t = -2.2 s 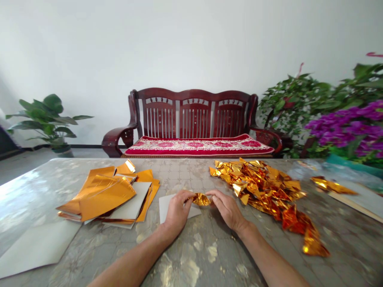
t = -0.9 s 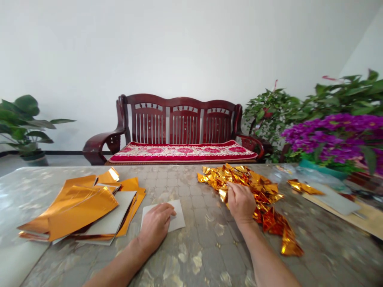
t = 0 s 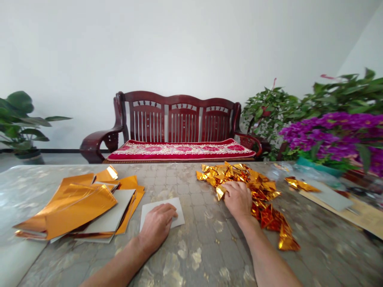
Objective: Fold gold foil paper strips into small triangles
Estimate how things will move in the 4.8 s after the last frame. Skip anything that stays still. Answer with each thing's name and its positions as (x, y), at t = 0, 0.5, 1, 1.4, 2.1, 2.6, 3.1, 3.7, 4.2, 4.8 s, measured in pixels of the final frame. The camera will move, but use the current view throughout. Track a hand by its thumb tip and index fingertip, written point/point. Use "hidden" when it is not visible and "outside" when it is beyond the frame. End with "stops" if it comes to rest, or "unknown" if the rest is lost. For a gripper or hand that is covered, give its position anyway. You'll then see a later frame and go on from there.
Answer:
folded gold foil triangle: hidden (212, 191) (194, 215) (188, 213) (186, 210) (186, 208) (185, 208) stops
left hand: (168, 216)/(177, 219) (173, 215)/(183, 213) (177, 220)/(191, 214) (179, 214)/(187, 214) (181, 213)/(185, 212) (181, 211)/(184, 212) (180, 211)/(184, 211) (180, 210)/(185, 211) (179, 207)/(183, 207) (180, 207)/(183, 204)
right hand: (229, 191)/(222, 186) (217, 190)/(215, 191) (200, 210)/(200, 215) (197, 210)/(194, 207) (195, 210)/(191, 213) (194, 208)/(191, 211) (192, 208)/(189, 211) (190, 208)/(186, 212) (191, 207)/(186, 209) (189, 206)/(185, 207)

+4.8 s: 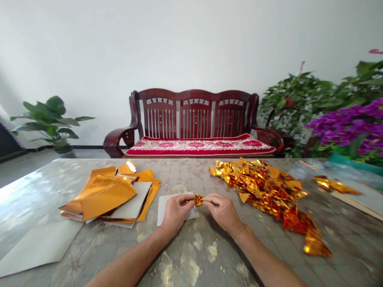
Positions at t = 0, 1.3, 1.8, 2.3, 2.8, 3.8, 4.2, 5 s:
right hand: (205, 201)/(200, 202) (207, 203)/(200, 198) (208, 202)/(201, 196) (207, 200)/(204, 192) (210, 199)/(205, 198) (206, 202)/(200, 203) (208, 201)/(200, 201) (211, 205)/(200, 202)

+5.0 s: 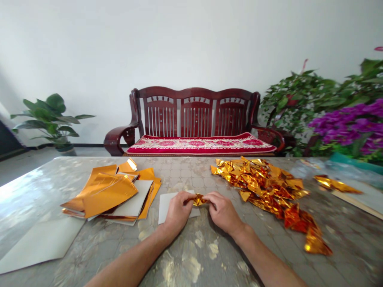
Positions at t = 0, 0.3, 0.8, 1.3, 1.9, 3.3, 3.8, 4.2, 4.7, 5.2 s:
folded gold foil triangle: (199, 199) (199, 197) (221, 179) hidden hidden hidden hidden hidden hidden hidden
folded gold foil triangle: hidden hidden hidden hidden hidden (220, 200) (212, 214) (208, 203) (205, 204) (204, 204)
left hand: (190, 201)/(197, 198) (192, 200)/(198, 196) (184, 201)/(193, 201) (191, 208)/(193, 202) (196, 215)/(198, 207) (198, 209)/(206, 200) (203, 213)/(211, 214) (196, 205)/(201, 207) (198, 207)/(203, 207) (199, 206)/(205, 206)
right hand: (212, 203)/(201, 200) (210, 200)/(202, 201) (231, 184)/(226, 183) (266, 180)/(263, 176) (240, 187)/(232, 184) (223, 196)/(218, 198) (213, 206)/(207, 211) (228, 204)/(213, 199) (217, 205)/(209, 208) (215, 204)/(207, 207)

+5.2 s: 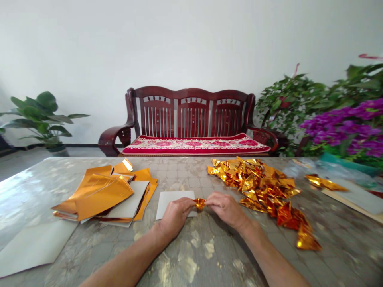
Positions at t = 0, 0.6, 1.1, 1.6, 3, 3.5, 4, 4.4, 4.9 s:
folded gold foil triangle: (200, 204) (199, 201) (199, 200) (198, 202) (197, 199) (207, 186) hidden hidden hidden
left hand: (195, 206)/(201, 206) (192, 204)/(198, 204) (194, 200)/(197, 205) (192, 202)/(197, 203) (189, 200)/(196, 198) (184, 197)/(189, 192) (182, 203)/(187, 201) (183, 204)/(189, 203) (183, 202)/(191, 203)
right hand: (211, 204)/(203, 207) (208, 203)/(202, 205) (207, 202)/(201, 205) (206, 201)/(201, 205) (211, 203)/(198, 199) (220, 191)/(214, 191) (236, 185)/(232, 182) (236, 189)/(228, 188) (256, 185)/(246, 177)

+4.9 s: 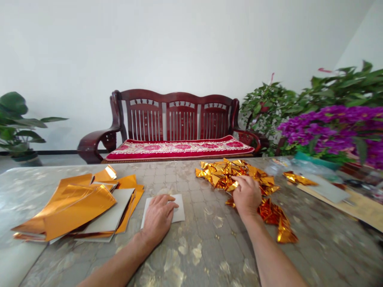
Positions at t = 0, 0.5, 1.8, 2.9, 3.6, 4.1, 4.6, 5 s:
small white-backed gold foil sheet: (163, 210) (163, 210) (166, 210) (177, 204) (178, 199) stops
left hand: (171, 208)/(178, 208) (170, 209)/(179, 210) (172, 216)/(172, 207) (186, 229)/(185, 208) (179, 215)/(182, 211) (173, 209)/(178, 210) (175, 210)/(176, 213) (174, 208)/(171, 217)
right hand: (240, 185)/(231, 178) (240, 189)/(231, 188) (192, 216)/(185, 205) (189, 214)/(188, 212) (186, 208)/(187, 212) (187, 208)/(185, 210) (189, 208)/(190, 213) (190, 209)/(193, 213)

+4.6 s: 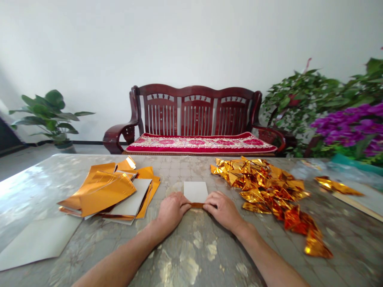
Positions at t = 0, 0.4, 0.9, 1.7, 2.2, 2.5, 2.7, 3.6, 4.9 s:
small white-backed gold foil sheet: (196, 195) (196, 195) (196, 195) (196, 196) (196, 196) (196, 196) (197, 195) (197, 195) (188, 202)
left hand: (190, 204)/(191, 207) (189, 202)/(186, 210) (189, 202)/(184, 208) (188, 204)/(183, 207) (187, 205)/(182, 208) (187, 203)/(183, 207) (188, 202)/(185, 207) (192, 211)/(194, 214) (198, 227)/(201, 228)

